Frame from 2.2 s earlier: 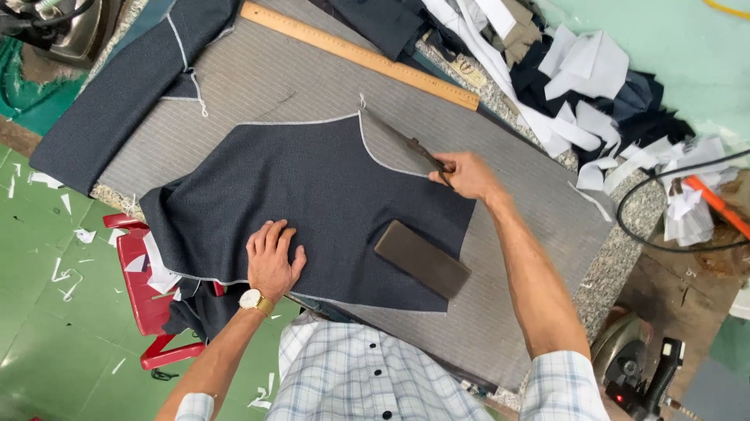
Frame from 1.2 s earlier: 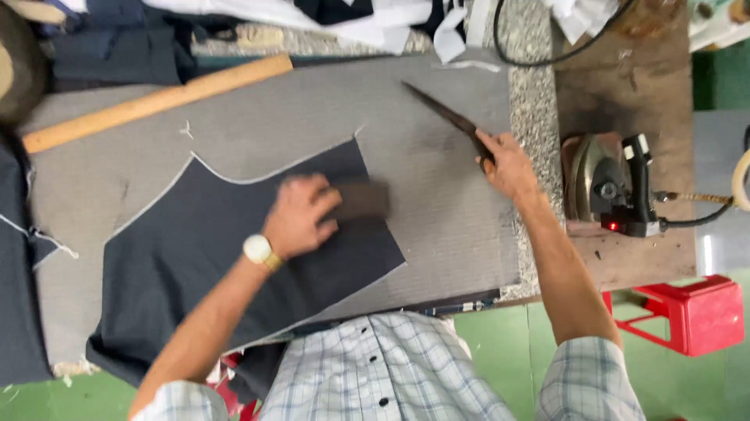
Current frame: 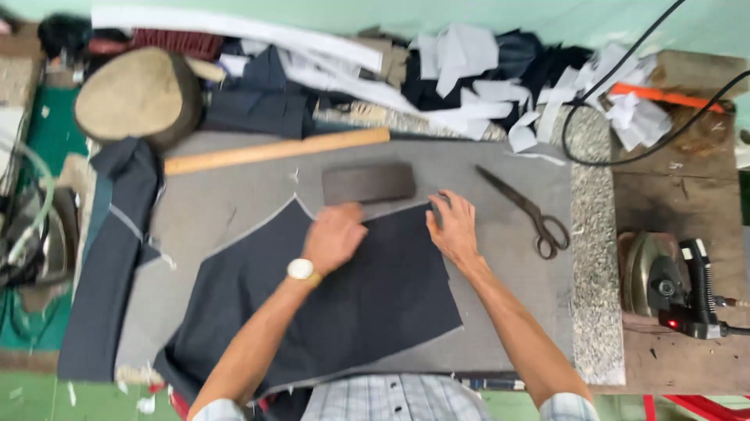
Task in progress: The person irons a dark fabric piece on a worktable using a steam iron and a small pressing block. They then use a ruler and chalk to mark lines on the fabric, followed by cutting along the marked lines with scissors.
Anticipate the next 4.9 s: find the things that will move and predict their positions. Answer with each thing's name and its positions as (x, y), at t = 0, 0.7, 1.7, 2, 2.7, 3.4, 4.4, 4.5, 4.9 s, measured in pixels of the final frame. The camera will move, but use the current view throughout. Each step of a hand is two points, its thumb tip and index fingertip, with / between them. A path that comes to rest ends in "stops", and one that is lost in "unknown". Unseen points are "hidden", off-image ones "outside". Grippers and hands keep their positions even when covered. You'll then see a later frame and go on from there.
wooden ruler: (277, 151) (268, 161) (256, 247) (317, 301) (325, 256) (333, 279) stops
blue tailor's chalk: hidden outside (472, 277) (461, 324) (411, 330) (432, 312) (420, 284) stops
left hand: (363, 229)/(361, 213) (277, 171)/(275, 170) (235, 285)/(223, 260) (324, 306)/(323, 287) (330, 262)/(334, 246) (341, 284)/(348, 269) stops
right hand: (428, 212)/(431, 198) outside (479, 276)/(475, 275) (459, 329)/(462, 319) (413, 333)/(406, 327) (432, 317)/(428, 307) (419, 289)/(418, 280) stops

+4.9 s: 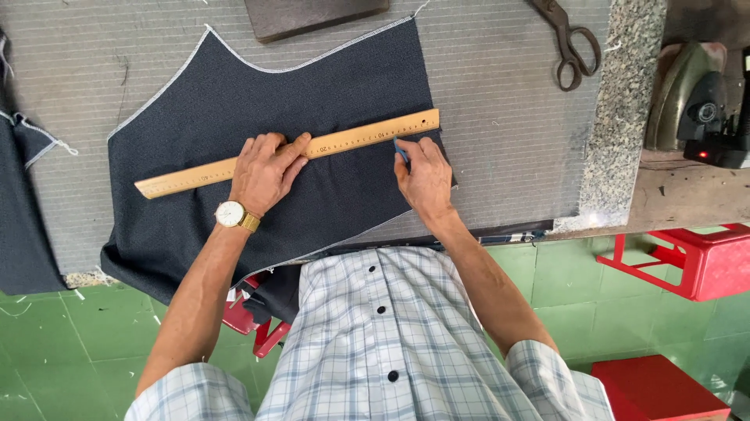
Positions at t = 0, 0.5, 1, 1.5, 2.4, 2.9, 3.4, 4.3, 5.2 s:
wooden ruler: (288, 154) (277, 167) (347, 224) (390, 192) (400, 183) stops
blue tailor's chalk: (401, 152) (431, 185) (446, 210) (447, 223) (450, 218) (447, 220) (448, 220) (449, 219) (382, 79)
left hand: (305, 159)/(307, 141) (293, 165)/(294, 152) (350, 230)/(344, 216) (394, 199)/(383, 180) (407, 192)/(381, 158) stops
right hand: (399, 154)/(399, 145) (436, 189)/(435, 182) (439, 214)/(437, 209) (446, 226)/(444, 223) (447, 223)/(446, 220) (447, 222)/(446, 220) (447, 223)/(446, 220) (446, 223)/(446, 220) (387, 81)/(383, 67)

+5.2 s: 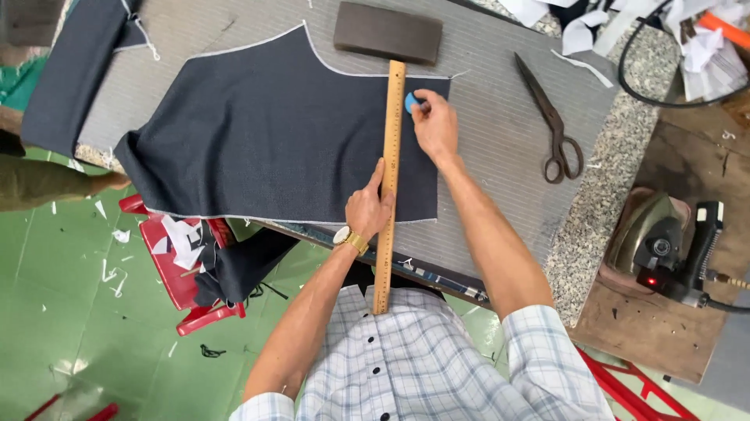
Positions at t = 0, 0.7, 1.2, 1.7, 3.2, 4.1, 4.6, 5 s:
wooden ruler: (389, 187) (389, 182) (337, 181) (367, 252) (384, 244) stops
blue tailor's chalk: (411, 103) (404, 172) (478, 187) (431, 137) (416, 141) stops
left hand: (391, 193)/(382, 158) (393, 194)/(383, 158) (337, 200)/(330, 168) (368, 264)/(358, 248) (391, 255)/(378, 236) stops
right hand: (414, 106)/(415, 95) (400, 182)/(401, 174) (485, 194)/(484, 188) (426, 140)/(427, 136) (412, 144)/(413, 142) stops

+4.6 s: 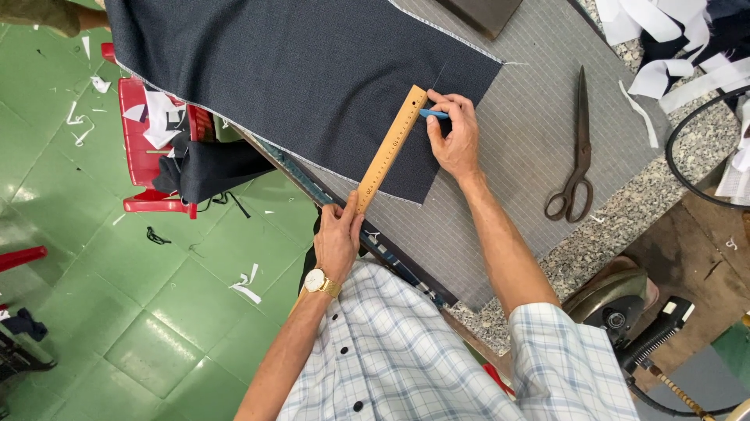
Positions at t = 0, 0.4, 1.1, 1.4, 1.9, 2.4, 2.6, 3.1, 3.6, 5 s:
blue tailor's chalk: (434, 113) (435, 114) (439, 100) (446, 90) (440, 91) (436, 93) (447, 98) (448, 133) (412, 154) (427, 145)
left hand: (362, 218)/(355, 193) (362, 217)/(356, 193) (363, 217)/(356, 194) (362, 217)/(357, 195) (363, 217)/(358, 195) (365, 217)/(360, 194) (364, 217)/(358, 194) (365, 216)/(358, 193) (365, 216)/(359, 193) (352, 207)/(340, 188)
right hand: (429, 114)/(431, 113) (430, 114)/(430, 112) (435, 99)/(438, 97) (444, 90)/(445, 85) (442, 96)/(435, 85) (440, 98)/(433, 91) (445, 103)/(443, 94) (447, 138)/(447, 129) (411, 159)/(407, 150) (427, 145)/(424, 139)

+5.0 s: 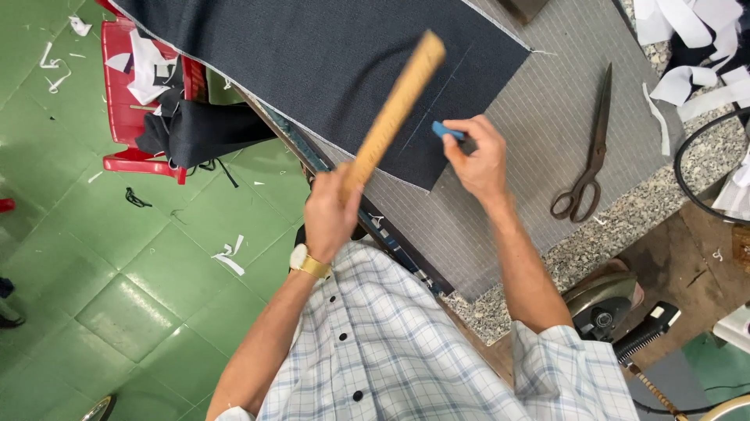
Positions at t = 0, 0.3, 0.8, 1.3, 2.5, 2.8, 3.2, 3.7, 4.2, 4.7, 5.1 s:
dark rectangular pressing block: (523, 7) (523, 7) (523, 7) (523, 7) (523, 7) (523, 7) (523, 7) (523, 7) (523, 7) outside outside
wooden ruler: (360, 173) (305, 110) (363, 134) (362, 132) (409, 67) (409, 65) (408, 66) (397, 47) outside stops
blue tailor's chalk: (446, 131) (469, 131) (436, 142) (415, 141) (489, 72) (467, 71) (462, 70) (570, 188) (624, 45) outside hidden
left hand: (358, 189)/(348, 166) (349, 141)/(350, 140) (384, 141)/(383, 150) (384, 139)/(383, 150) (430, 70)/(426, 83) (431, 67)/(427, 82) (431, 67)/(428, 83) (408, 40)/(407, 56) outside outside outside
right hand: (446, 131)/(444, 124) (467, 134)/(469, 125) (440, 147)/(436, 139) (417, 147)/(413, 139) (491, 78)/(489, 66) (470, 79)/(468, 68) (465, 76)/(463, 68) (567, 192)/(579, 183) (618, 46)/(627, 42) outside outside

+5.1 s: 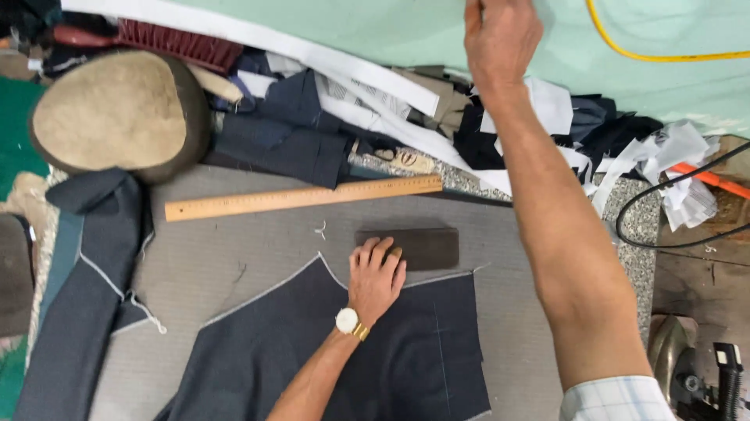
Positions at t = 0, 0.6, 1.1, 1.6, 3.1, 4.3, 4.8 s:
large dark tailor's scissors: (593, 314) (593, 314) (580, 295) (597, 315) (551, 295) (559, 306) (577, 304)
dark rectangular pressing block: (408, 249) (422, 265) stops
dark fabric piece with white stitched edges: (334, 357) (334, 357) (334, 357) (334, 357) (334, 357) (334, 357) (321, 368)
left hand: (404, 261)/(399, 252) (377, 360)/(380, 351) outside/(402, 406) (444, 412)/(441, 398) (442, 416)/(440, 401) outside/(397, 412) (345, 390)/(346, 373)
right hand: (481, 3)/(485, 11) (445, 307)/(471, 282) (569, 319)/(566, 300) (581, 345)/(581, 309) (541, 316)/(550, 296) (529, 291)/(536, 268) (431, 314)/(431, 286)

